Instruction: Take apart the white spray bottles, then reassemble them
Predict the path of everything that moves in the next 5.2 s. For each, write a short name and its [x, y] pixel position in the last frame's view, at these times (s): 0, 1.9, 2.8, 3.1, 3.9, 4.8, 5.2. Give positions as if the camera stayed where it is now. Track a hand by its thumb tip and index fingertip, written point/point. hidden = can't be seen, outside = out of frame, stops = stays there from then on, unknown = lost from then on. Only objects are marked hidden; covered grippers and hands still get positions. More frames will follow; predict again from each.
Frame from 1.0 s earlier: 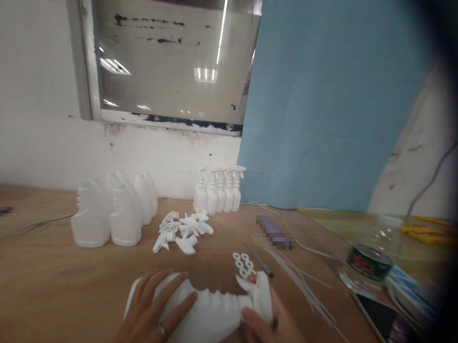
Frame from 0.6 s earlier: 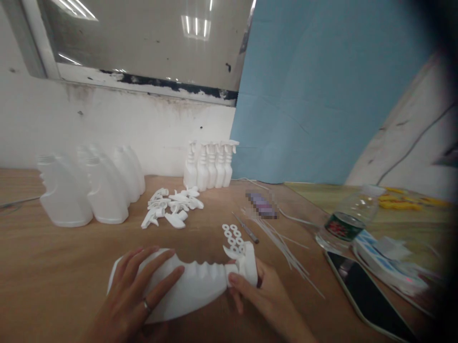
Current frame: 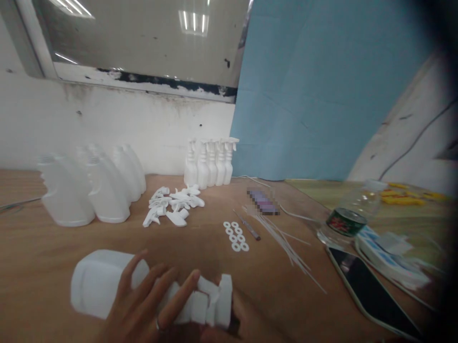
white spray bottle with trigger head: [143, 291] [167, 217] [179, 167] stops
white trigger spray head: hidden hidden hidden hidden [178, 217] [179, 293] [184, 293]
small white ring washer: hidden hidden hidden hidden hidden [235, 247] [217, 288]
left hand: [184, 306]/[194, 275] [141, 291]/[163, 280] [159, 282]/[168, 280] [160, 283]/[168, 280] [159, 285]/[169, 279] [169, 297]/[173, 279] [176, 303]/[184, 275]
right hand: [204, 332]/[196, 283] [163, 225]/[176, 196] [178, 168]/[181, 164] [178, 171]/[182, 167] [190, 214]/[184, 211] [238, 250]/[228, 246] [223, 293]/[213, 295]

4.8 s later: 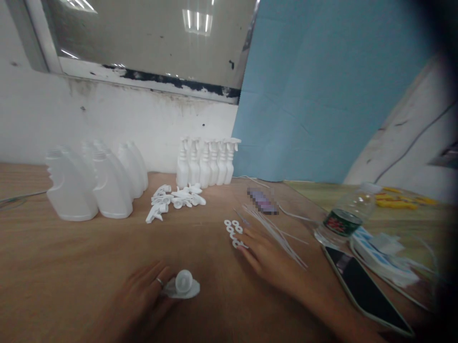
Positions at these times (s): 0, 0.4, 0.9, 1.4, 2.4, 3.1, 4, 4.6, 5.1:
white trigger spray head: [182, 286] [187, 286] [187, 300] [195, 297] [198, 293] [194, 292] [193, 295] [188, 286] [257, 260]
small white ring washer: [236, 244] [219, 282] hidden hidden hidden hidden hidden hidden hidden
thin translucent dip tube: hidden hidden hidden hidden [278, 235] [283, 232] [203, 247] [161, 231] [207, 228]
left hand: [173, 290]/[177, 273] [180, 295]/[187, 269] [191, 307]/[198, 278] [183, 309]/[201, 286] [184, 302]/[196, 290] [179, 303]/[192, 276] [178, 305]/[201, 275] [188, 297]/[188, 278] [129, 207]/[117, 190]
right hand: [239, 247]/[229, 242] [225, 287]/[216, 288] [205, 307]/[189, 298] [202, 317]/[192, 290] [284, 240]/[286, 243] [257, 231]/[255, 238] [192, 278]/[199, 290] [207, 294]/[194, 259] [252, 269]/[250, 246]

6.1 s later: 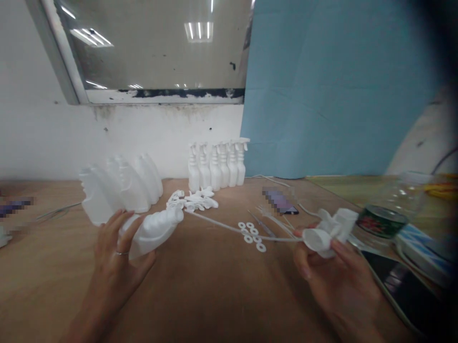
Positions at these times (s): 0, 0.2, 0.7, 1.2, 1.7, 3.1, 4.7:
white plastic bottle: [147, 234] [150, 236] [187, 269] [182, 271] [184, 272] [158, 279] [186, 236]
white trigger spray head: [331, 233] [324, 234] [252, 250] [246, 263] [249, 264] [221, 300] [206, 185]
left hand: [152, 242]/[143, 219] [150, 241]/[146, 219] [192, 285]/[203, 258] [187, 283]/[201, 256] [185, 288]/[200, 264] [199, 304]/[214, 280] [171, 266]/[162, 252]
right hand: [327, 239]/[329, 229] [322, 240]/[318, 230] [249, 260]/[246, 250] [242, 276]/[242, 248] [243, 272]/[247, 248] [212, 339]/[206, 305] [164, 273]/[171, 234]

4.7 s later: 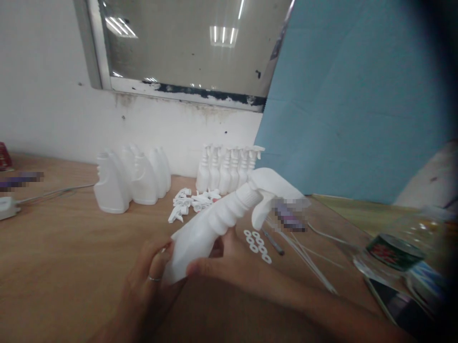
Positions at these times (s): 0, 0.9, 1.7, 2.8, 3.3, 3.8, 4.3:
white plastic bottle: [204, 236] [191, 171] [196, 168] [195, 172] stops
white trigger spray head: [272, 191] [188, 149] [197, 148] stops
white trigger spray head: hidden hidden hidden [188, 187] [199, 286] [200, 287] [206, 295]
small white ring washer: [267, 258] [267, 258] [267, 258] [267, 258] [258, 277] [248, 298] hidden
left hand: [181, 264]/[175, 248] [191, 281]/[196, 255] [191, 282]/[195, 255] [185, 271]/[192, 245] [198, 293]/[202, 273] [197, 294]/[200, 285] [200, 301]/[206, 271]
right hand: [184, 271]/[189, 232] [187, 174]/[190, 170] [189, 177]/[193, 173] [187, 190]/[194, 186] [238, 271]/[231, 247] [254, 303]/[248, 305] [218, 326]/[207, 292]

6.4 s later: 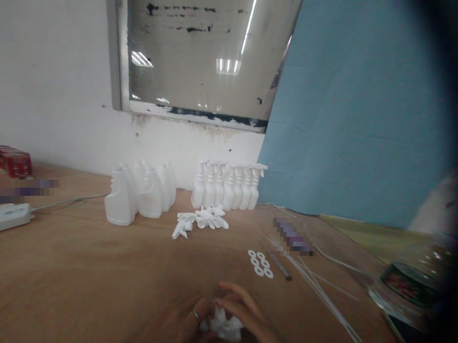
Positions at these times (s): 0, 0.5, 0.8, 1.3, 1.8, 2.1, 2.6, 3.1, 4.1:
white trigger spray head: [224, 325] [224, 324] [221, 323] [219, 321] [219, 322] [214, 320] [210, 322] [209, 322] [217, 303]
thin translucent dip tube: hidden hidden [316, 290] [330, 288] [332, 271] [277, 259] [254, 249] [256, 250] [238, 236]
left hand: [206, 332]/[215, 317] [202, 333]/[216, 327] [203, 333]/[216, 321] [204, 332]/[211, 316] [207, 334]/[215, 336] [203, 335]/[206, 322] [206, 335]/[215, 316] [204, 336]/[213, 318] [215, 317]/[215, 303]

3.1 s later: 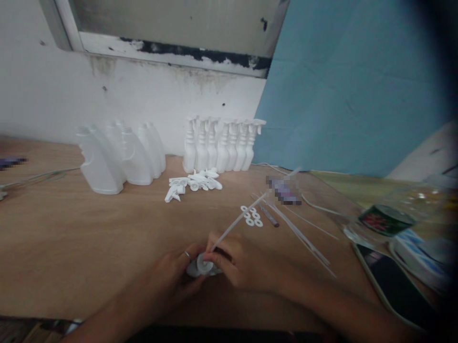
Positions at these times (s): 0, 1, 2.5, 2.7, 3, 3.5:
white plastic bottle: [101, 164] [101, 164] hidden [131, 215] [144, 223] [184, 260]
white trigger spray head: [204, 266] [211, 252] [321, 229] [339, 229] [337, 229] [287, 238]
thin translucent dip tube: [250, 205] [230, 193] [268, 219] [286, 211] [281, 217] [287, 247]
left hand: [200, 276]/[208, 263] [209, 263]/[209, 252] unknown
right hand: [206, 256]/[211, 261] [216, 277]/[211, 239] [333, 226]/[321, 224] [353, 227]/[346, 226] [352, 226]/[345, 226] [295, 235]/[278, 228]

